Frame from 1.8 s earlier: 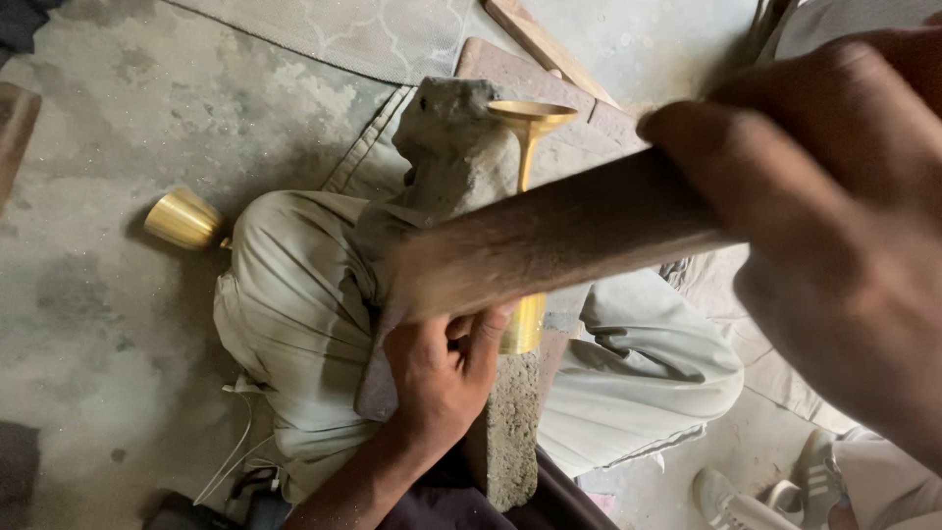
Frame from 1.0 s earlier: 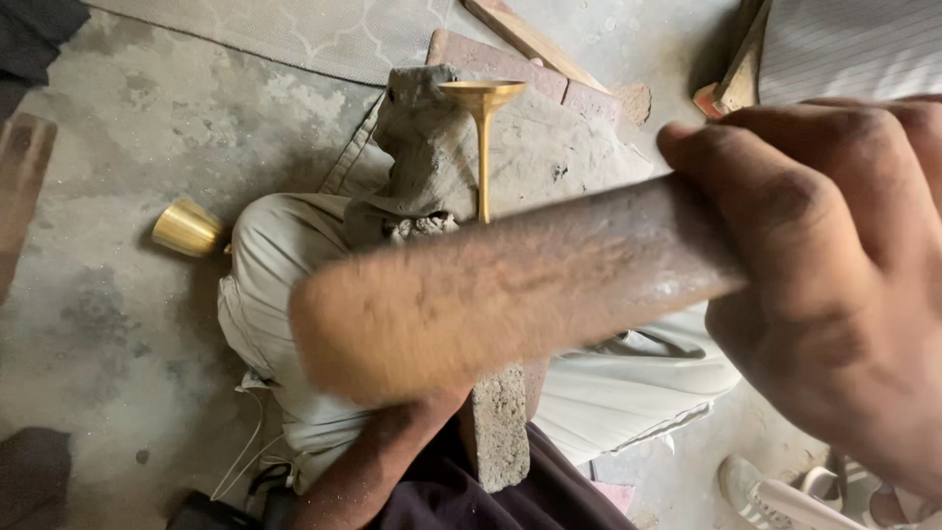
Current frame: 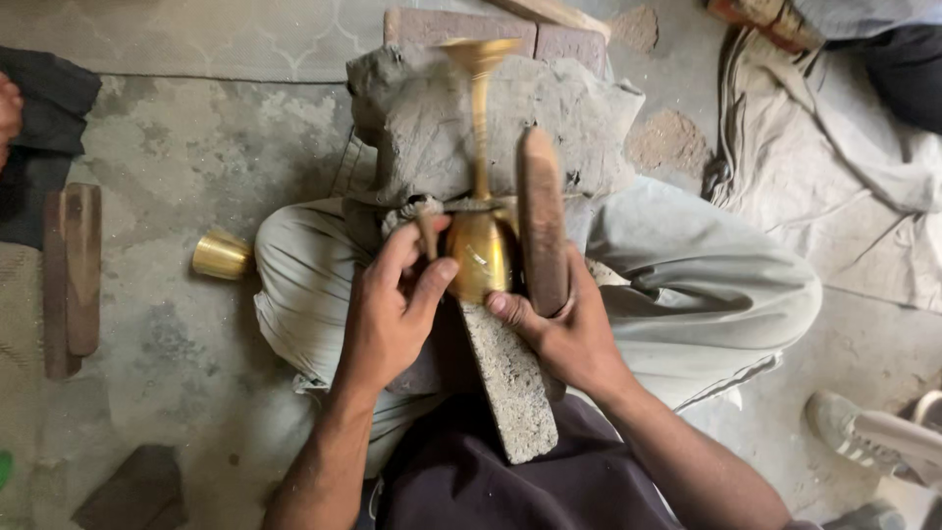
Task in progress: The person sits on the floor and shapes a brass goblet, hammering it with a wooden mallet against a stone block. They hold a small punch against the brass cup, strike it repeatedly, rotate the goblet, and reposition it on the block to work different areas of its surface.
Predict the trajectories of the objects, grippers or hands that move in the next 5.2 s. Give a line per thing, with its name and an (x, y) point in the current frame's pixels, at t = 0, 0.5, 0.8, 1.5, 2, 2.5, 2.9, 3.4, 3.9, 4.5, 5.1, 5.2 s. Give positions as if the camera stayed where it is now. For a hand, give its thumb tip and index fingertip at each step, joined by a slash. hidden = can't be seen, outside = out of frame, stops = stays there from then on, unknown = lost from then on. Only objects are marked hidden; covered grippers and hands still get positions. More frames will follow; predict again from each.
long-stemmed brass goblet: (480, 224) (500, 209) (502, 213) (527, 197) stops
flat wooden mallet: (543, 247) (550, 237) (556, 230) (699, 219) (757, 158) (731, 80) (591, 149) (574, 166) (582, 219) (681, 249) (827, 222) (828, 201)
small metal punch: (428, 236) (402, 341) (501, 375) (435, 277) (461, 232) (477, 225) hidden hidden hidden hidden (396, 237) (405, 228)
left hand: (451, 259)/(443, 224) (444, 334)/(423, 312) (555, 397)/(453, 314) (453, 289)/(438, 264) (501, 251)/(472, 219) (512, 244)/(493, 231) (511, 257)/(484, 253) (507, 269)/(478, 271) (498, 297)/(494, 306) (514, 302)/(509, 292) (451, 240)/(419, 224) (451, 231)/(416, 211)
right hand: (490, 307)/(523, 244) (495, 302)/(532, 212) (499, 299)/(529, 206) (636, 245)/(665, 219) (696, 262)/(743, 184) (711, 176)/(773, 69) (670, 94)/(640, 35) (660, 114)/(619, 38) (706, 165)/(643, 101) (798, 182)/(771, 106) (874, 218)/(903, 143) (883, 211)/(908, 144)

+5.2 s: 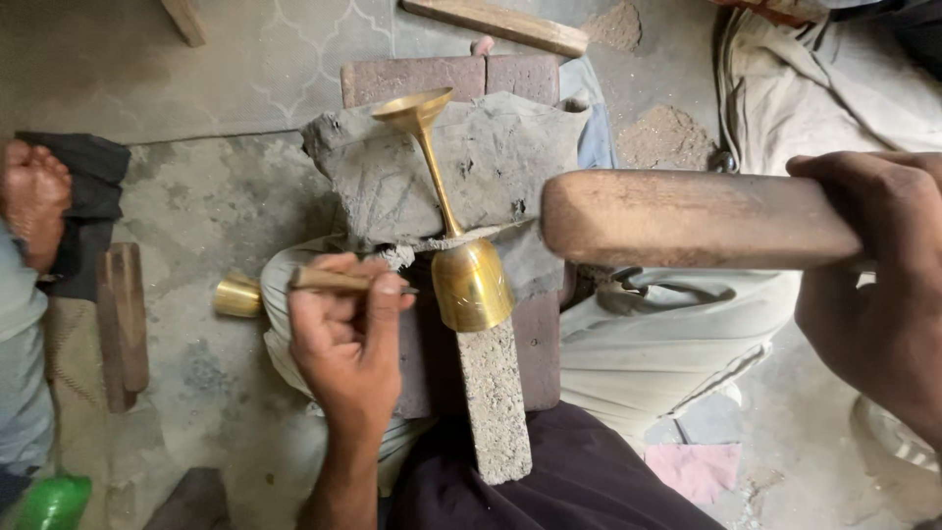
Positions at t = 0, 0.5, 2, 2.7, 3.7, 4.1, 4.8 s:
flat wooden mallet: (758, 221) (656, 195) (661, 175) (781, 227) (757, 249) (703, 242) (705, 209)
small metal punch: (347, 283) (414, 275) hidden (380, 220) (539, 202) (550, 223) (530, 218)
left hand: (392, 280)/(359, 264) (458, 281)/(418, 269) (512, 269)/(485, 257) (435, 233)/(407, 218) (540, 242)/(541, 183) (530, 250)/(547, 208) (517, 249)/(523, 213)
right hand: (820, 226)/(823, 161) (756, 177)/(729, 106) (753, 170)/(726, 103) (767, 260)/(794, 216) (705, 297)/(746, 257) (705, 274)/(717, 233) (685, 260)/(700, 214)

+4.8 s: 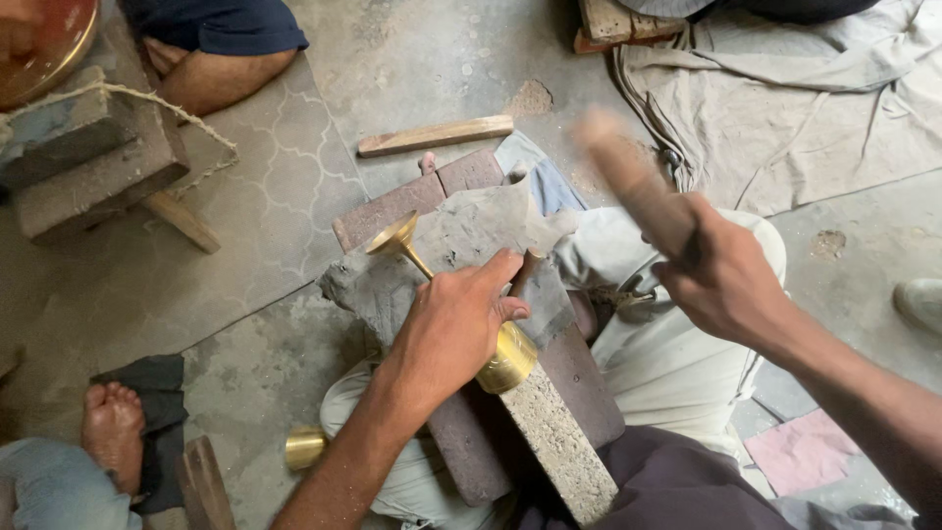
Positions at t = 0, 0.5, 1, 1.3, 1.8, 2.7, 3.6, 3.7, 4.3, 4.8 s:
flat wooden mallet: (659, 209) (661, 229) (694, 259) (681, 256) (750, 275) (669, 239) (730, 326) (743, 313) (743, 222) (644, 206)
small metal punch: (523, 275) (511, 293) (503, 303) (494, 323) (422, 307) (513, 299) (526, 357) (535, 358) (519, 275) (510, 273)
left hand: (523, 303)/(516, 273) (520, 327)/(501, 290) (517, 331)/(501, 295) (510, 345)/(496, 307) (461, 319)/(446, 301) (511, 324)/(509, 285) (508, 363)/(521, 345) (515, 362)/(523, 342) (533, 307)/(515, 258) (521, 299)/(508, 263)
right hand: (666, 254)/(658, 214) (686, 250)/(670, 215) (706, 261)/(689, 220) (695, 267)/(700, 226) (731, 314)/(756, 268) (690, 256)/(685, 223) (710, 300)/(699, 287) (726, 303)/(699, 278) (728, 272)/(755, 220) (681, 207)/(660, 171)

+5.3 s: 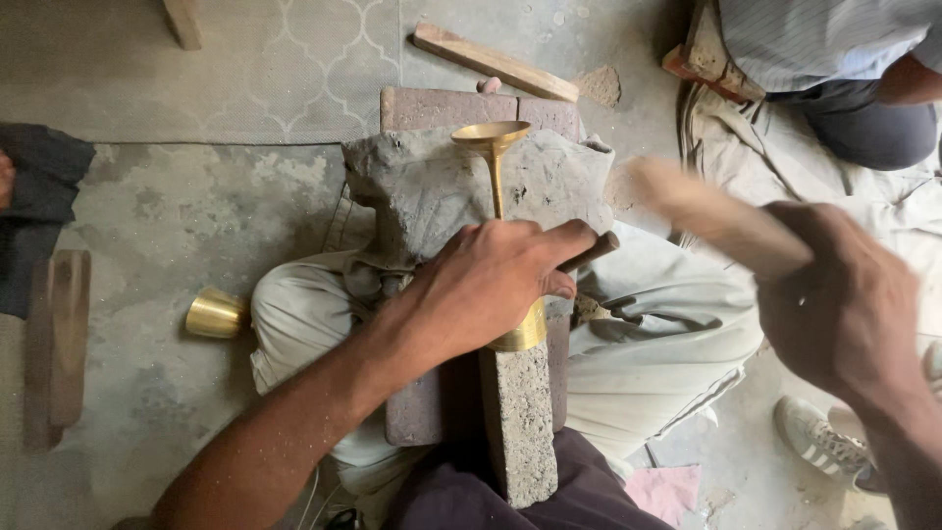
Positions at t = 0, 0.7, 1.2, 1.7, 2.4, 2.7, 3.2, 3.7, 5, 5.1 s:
flat wooden mallet: (751, 236) (787, 256) (851, 212) (691, 184) (721, 226) (778, 203) (729, 135) (674, 199) (802, 258) (806, 249)
small metal punch: (586, 255) (569, 272) (554, 248) (510, 251) (476, 244) (512, 252) (513, 255) (500, 275) (494, 248) (514, 258)
left hand: (570, 273)/(581, 243) (563, 294)/(568, 263) (558, 287)/(550, 240) (530, 279)/(517, 246) (508, 272)/(491, 259) (535, 286)/(525, 240) (533, 287)/(514, 255) (522, 292)/(506, 274) (520, 285)/(509, 255) (526, 293)/(521, 254)
right hand: (762, 269)/(775, 225) (787, 305)/(791, 259) (779, 277)/(805, 244) (749, 185)/(726, 141) (806, 225)/(764, 177) (828, 230)/(810, 186) (768, 173)/(740, 130) (756, 168)/(714, 129) (831, 275)/(812, 243) (836, 271)/(817, 234)

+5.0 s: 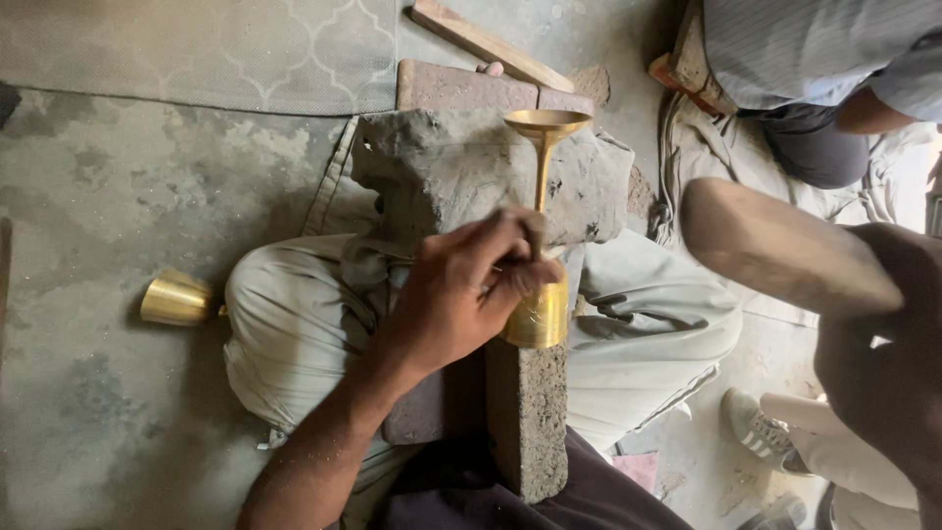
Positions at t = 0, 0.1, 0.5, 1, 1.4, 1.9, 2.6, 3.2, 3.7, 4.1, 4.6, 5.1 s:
flat wooden mallet: (824, 265) (826, 257) (880, 211) (767, 162) (686, 204) (777, 232) (866, 250) (837, 247) (864, 269) (750, 337) (854, 242) (693, 188)
small metal punch: (534, 240) (556, 251) (584, 271) (545, 262) (512, 282) (553, 272) (556, 270) (507, 242) (619, 276) (624, 319) (562, 258) (516, 259)
left hand: (561, 280)/(549, 249) (568, 288)/(564, 247) (578, 300)/(586, 259) (559, 298)/(550, 256) (542, 294)/(534, 264) (567, 300)/(570, 266) (558, 292)/(567, 257) (540, 276)/(532, 255) (597, 264)/(629, 260) (602, 286)/(633, 294) (559, 278)/(572, 258) (534, 283)/(523, 258)
right hand: (850, 282)/(837, 251) (853, 278)/(838, 244) (812, 260)/(817, 244) (800, 213)/(761, 174) (779, 160)/(733, 126) (842, 255)/(828, 212) (831, 295)/(855, 254) (813, 290)/(852, 246) (790, 296)/(837, 254) (726, 316)/(774, 294) (782, 255)/(788, 221) (769, 158)/(733, 127)

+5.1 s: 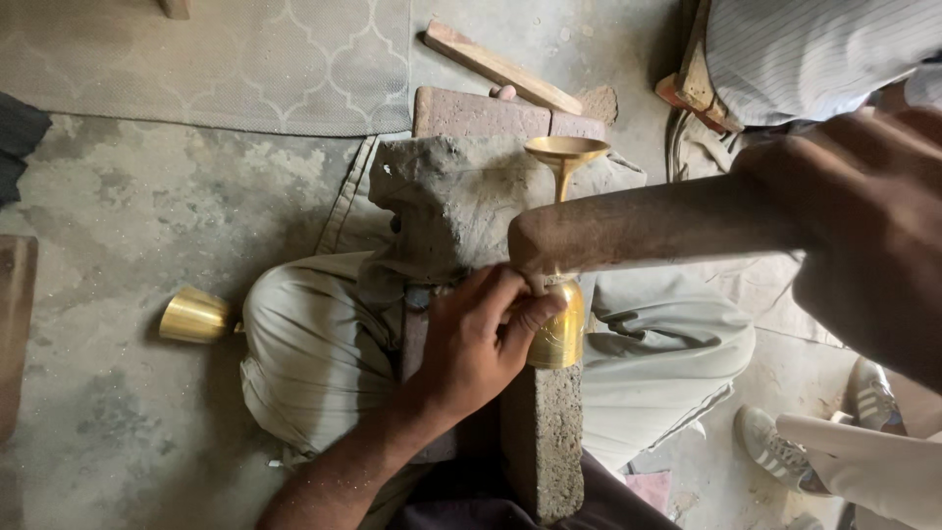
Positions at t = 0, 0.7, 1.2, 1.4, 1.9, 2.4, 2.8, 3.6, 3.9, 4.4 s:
long-stemmed brass goblet: (558, 302) (552, 296) (583, 327) (583, 327) (583, 327) (583, 327) (583, 327) (583, 327) (567, 299) (585, 233)
flat wooden mallet: (714, 218) (621, 276) (734, 193) (611, 209) (618, 265) (722, 208) (774, 231) (724, 224) (602, 283) (541, 295)
small metal punch: (537, 284) (466, 281) (496, 290) (491, 296) (517, 291) (544, 286) (582, 291) (564, 274) (493, 295) (475, 313)
left hand: (556, 308)/(544, 282) (501, 298)/(487, 276) (538, 302)/(515, 293) (532, 306)/(510, 297) (544, 314)/(524, 305) (571, 306)/(553, 286) (595, 319)/(579, 293) (578, 306)/(565, 272) (528, 319)/(507, 300) (496, 337)/(484, 303)
right hand: (789, 190)/(754, 161) (567, 347)/(587, 307) (684, 279)/(733, 214) (719, 233)/(724, 164) (691, 222)/(640, 175) (806, 179)/(772, 151) (817, 203)/(804, 180) (786, 224)/(759, 193) (589, 351)/(619, 312) (536, 358)/(588, 309)

